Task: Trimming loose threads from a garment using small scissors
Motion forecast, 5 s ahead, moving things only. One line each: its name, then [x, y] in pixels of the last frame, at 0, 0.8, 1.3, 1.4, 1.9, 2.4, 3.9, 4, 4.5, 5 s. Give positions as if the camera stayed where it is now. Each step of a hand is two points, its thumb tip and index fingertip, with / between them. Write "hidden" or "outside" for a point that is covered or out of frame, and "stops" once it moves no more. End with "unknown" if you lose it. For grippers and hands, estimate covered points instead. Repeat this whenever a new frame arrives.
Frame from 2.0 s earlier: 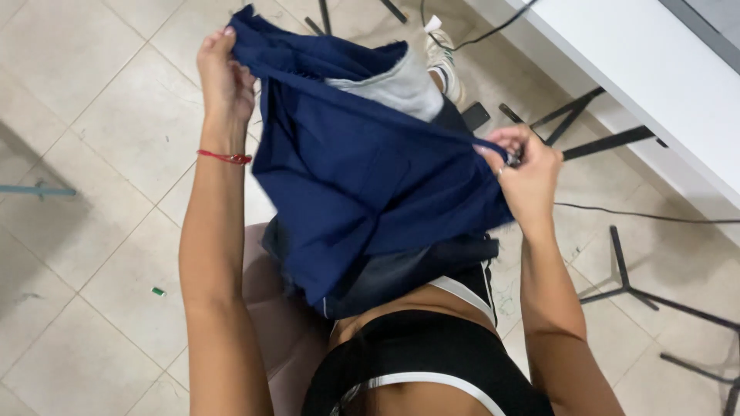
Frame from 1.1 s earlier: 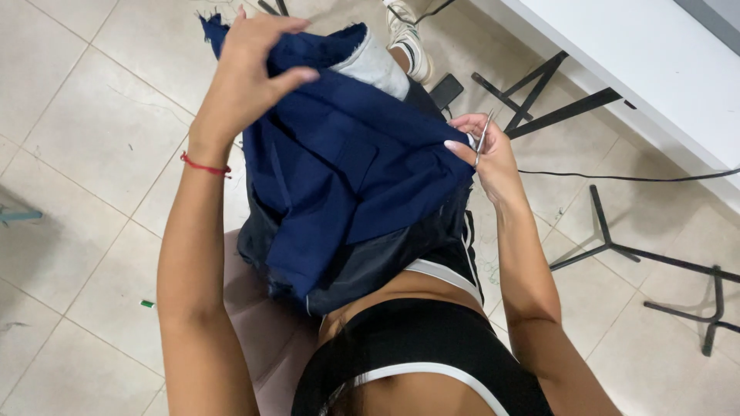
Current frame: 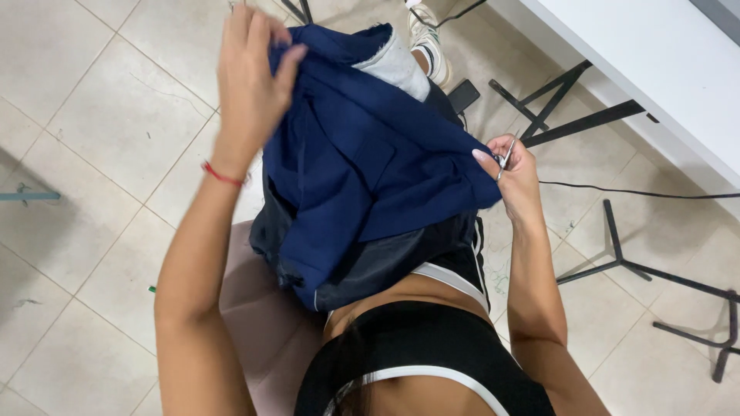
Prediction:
navy blue lined garment: [368, 168] [343, 168] [344, 185] [342, 182] [339, 177] [343, 181] stops
small metal scissors: [505, 158] [502, 189] [418, 134] [366, 130] [393, 263] [433, 270] [400, 164] [400, 155] [415, 142] [410, 190]
left hand: [309, 55]/[288, 45] [251, 234]/[253, 230] [325, 306]/[328, 299] [323, 309]/[330, 298] [281, 144]/[284, 129] [305, 136]/[302, 134] [306, 103]/[321, 109] [328, 130]/[339, 118] [350, 148]/[348, 144] [330, 140]/[336, 142]
right hand: [475, 151]/[488, 150] [468, 194]/[476, 179] [377, 146]/[381, 116] [335, 148]/[341, 116] [357, 241]/[362, 247] [408, 265]/[415, 260] [371, 165]/[359, 150] [364, 152]/[369, 151] [383, 124]/[388, 119] [368, 182]/[378, 172]

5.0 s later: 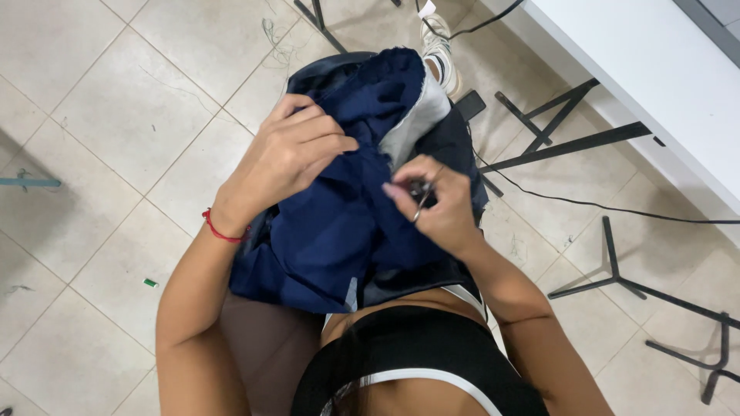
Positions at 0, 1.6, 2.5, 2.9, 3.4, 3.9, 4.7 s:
navy blue lined garment: [361, 187] [456, 100] [372, 135] [367, 138] [355, 152] stops
small metal scissors: [422, 199] hidden [430, 159] [419, 180] [393, 225] [388, 195] [364, 274]
left hand: [348, 144]/[352, 147] outside [336, 146]/[339, 150] [364, 194]/[342, 189] [336, 227]/[333, 233] [327, 239]/[327, 247] [317, 239]/[324, 246]
right hand: [380, 188]/[391, 178] [665, 170]/[676, 136] [382, 166]/[394, 148] [368, 185]/[375, 178] [350, 218]/[350, 206] [348, 214]/[349, 192] [362, 335]/[340, 282]

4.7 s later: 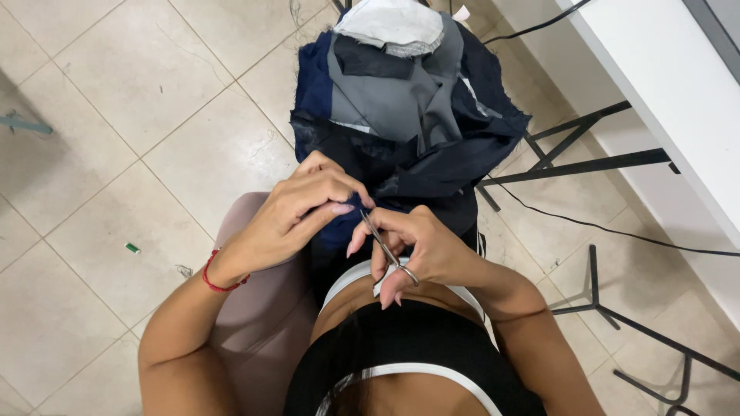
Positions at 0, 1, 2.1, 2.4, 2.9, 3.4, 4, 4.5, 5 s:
navy blue lined garment: [395, 127] [392, 128] [400, 129] [400, 131] [400, 130] [401, 145] [393, 144] [382, 105] [387, 152]
small metal scissors: [385, 246] [386, 242] [526, 401] [520, 403] [519, 388] [448, 278] [418, 199] [396, 123] [467, 97]
left hand: [347, 203]/[350, 213] [347, 209]/[358, 212] [369, 232]/[373, 230] [377, 237]/[380, 238] [378, 235]/[381, 240] [384, 291]/[401, 296] [300, 111]/[291, 60] [334, 59]/[336, 42] [296, 108]/[280, 88]
right hand: [378, 304]/[359, 253] [360, 279]/[357, 248] outside outside outside [421, 296]/[431, 279] [386, 209]/[395, 193] [348, 135]/[395, 72] [423, 159]/[428, 132]

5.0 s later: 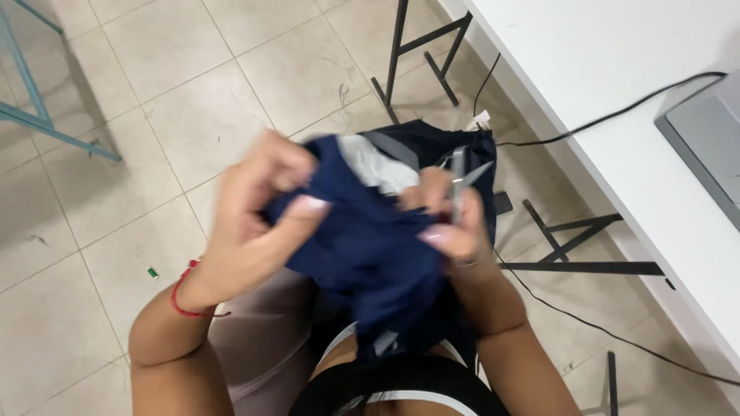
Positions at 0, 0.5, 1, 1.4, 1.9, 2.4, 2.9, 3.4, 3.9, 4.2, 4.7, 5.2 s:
navy blue lined garment: [387, 231] [398, 224] [398, 227] [395, 227] [386, 220] [385, 214] [382, 215] [384, 216] [385, 218] [383, 218] [394, 224] [388, 232]
small metal scissors: [460, 194] [464, 206] [441, 228] [433, 239] [429, 251] [383, 288] [382, 290] [385, 290] [392, 279] [416, 273] [509, 274] [473, 312]
left hand: [319, 193]/[310, 176] [361, 254]/[359, 236] [364, 260]/[352, 223] [356, 239]/[357, 236] [355, 243]/[357, 238] [356, 250]/[362, 246] [355, 245]/[365, 248] [354, 244]/[364, 247] [359, 249]/[367, 253] [361, 261]/[370, 258] [362, 288]/[350, 277] [326, 335]/[336, 302]
right hand: [419, 239]/[427, 218] [440, 199]/[437, 196] [399, 228]/[409, 225] [392, 238]/[401, 236] [387, 246]/[412, 209] [358, 331]/[362, 284] [351, 320]/[354, 278] [351, 320]/[354, 278] [360, 305]/[367, 275] [369, 286]/[395, 251] [467, 249]/[492, 247] [446, 294]/[443, 292]

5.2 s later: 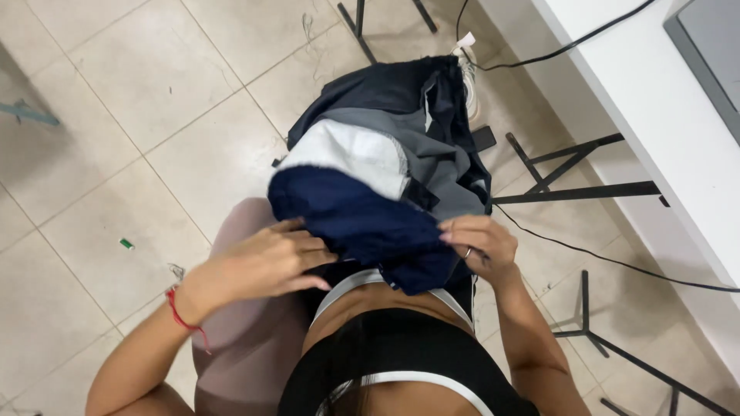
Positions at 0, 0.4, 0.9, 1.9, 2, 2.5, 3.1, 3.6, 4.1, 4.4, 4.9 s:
navy blue lined garment: [384, 179] [390, 179] [397, 174] [396, 172] [396, 170] [397, 165] [394, 164] [402, 171] [393, 175] [402, 178] [348, 185]
small metal scissors: [476, 254] [437, 277] [379, 310] [525, 226] [517, 222] [496, 201] [492, 184] [477, 135] [467, 105] [490, 73] hidden
left hand: [328, 291]/[334, 257] [325, 142]/[329, 140] [322, 114]/[331, 111] [306, 141]/[318, 147] [292, 137]/[303, 147] [263, 99]/[269, 115] [344, 210]/[347, 185] [324, 196]/[337, 186] [309, 235]/[314, 228] [322, 230]/[312, 227] [361, 176]/[351, 175]
right hand: [448, 239]/[446, 237] [436, 265]/[432, 265] [368, 287]/[355, 278] [488, 200]/[491, 210] [483, 199]/[485, 208] [447, 190]/[454, 195] [450, 163]/[457, 167] [359, 288]/[329, 293] [442, 100]/[474, 64] [467, 72]/[478, 69] [263, 384]/[220, 373]

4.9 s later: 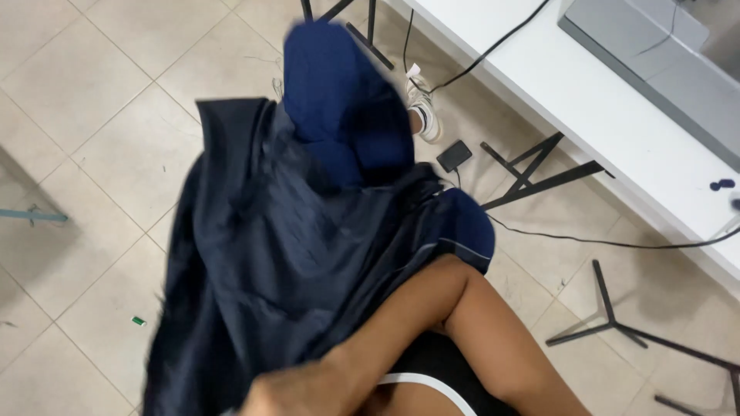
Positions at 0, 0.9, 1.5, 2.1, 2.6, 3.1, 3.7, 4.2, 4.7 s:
navy blue lined garment: [318, 225] [356, 179] [332, 192] [351, 211] [385, 206] [384, 182] [402, 184] [341, 195] [319, 191]
small metal scissors: hidden hidden outside [607, 65] [580, 112] [616, 118] [664, 126] [469, 129] [386, 160]
left hand: [337, 213]/[328, 215] [282, 207]/[285, 204] [190, 193]/[212, 183] [198, 268]/[232, 258] [364, 185]/[359, 174] [268, 153]/[277, 137] [348, 184]/[359, 168] [317, 213]/[326, 202] [319, 208]/[319, 213]

